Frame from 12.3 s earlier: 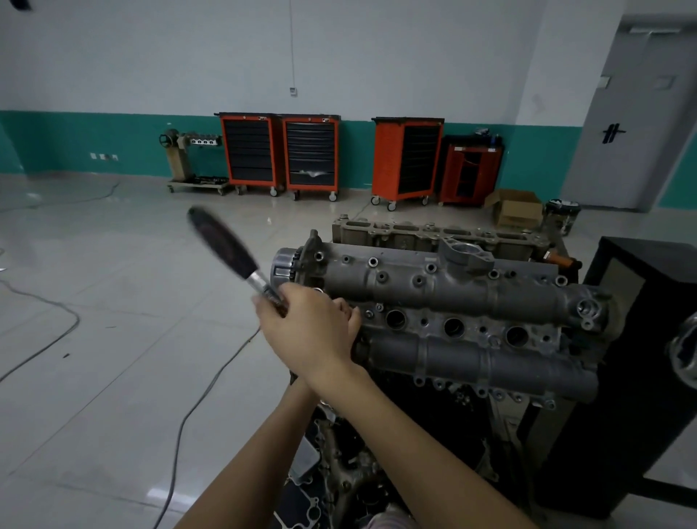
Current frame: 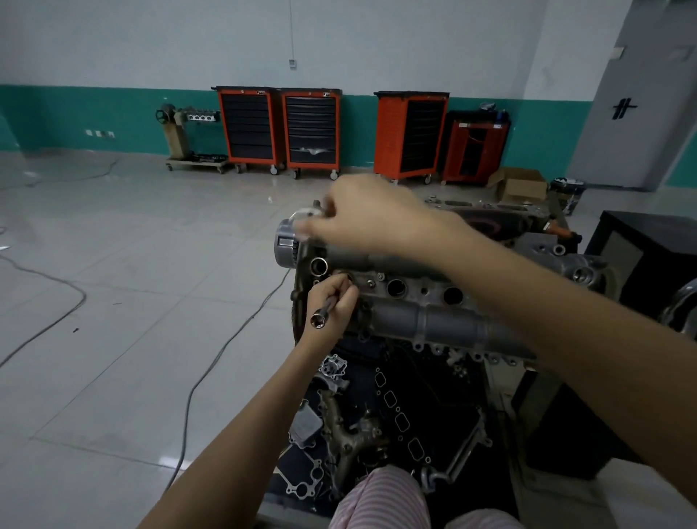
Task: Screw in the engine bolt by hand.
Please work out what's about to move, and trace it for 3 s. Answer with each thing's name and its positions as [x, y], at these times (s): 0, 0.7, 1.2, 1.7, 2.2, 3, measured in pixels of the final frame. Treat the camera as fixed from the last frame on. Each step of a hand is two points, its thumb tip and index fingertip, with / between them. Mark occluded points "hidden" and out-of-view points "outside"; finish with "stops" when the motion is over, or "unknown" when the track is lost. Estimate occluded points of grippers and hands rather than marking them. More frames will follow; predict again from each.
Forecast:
ratchet wrench with red-black handle: [412, 220] [382, 222] stops
metal socket extension bar: [328, 307] [327, 311] [329, 310] [323, 308] [321, 308] [327, 288]
left hand: [354, 286]/[349, 302] [354, 290]/[339, 300] [356, 289]/[340, 300] [353, 296]/[347, 287] [337, 298]/[335, 279] [344, 284]/[344, 271]
right hand: [289, 221]/[328, 234] [348, 213]/[339, 202] [376, 209]/[366, 209] [373, 299]/[361, 270] [339, 297]/[333, 278] [338, 283]/[341, 277]

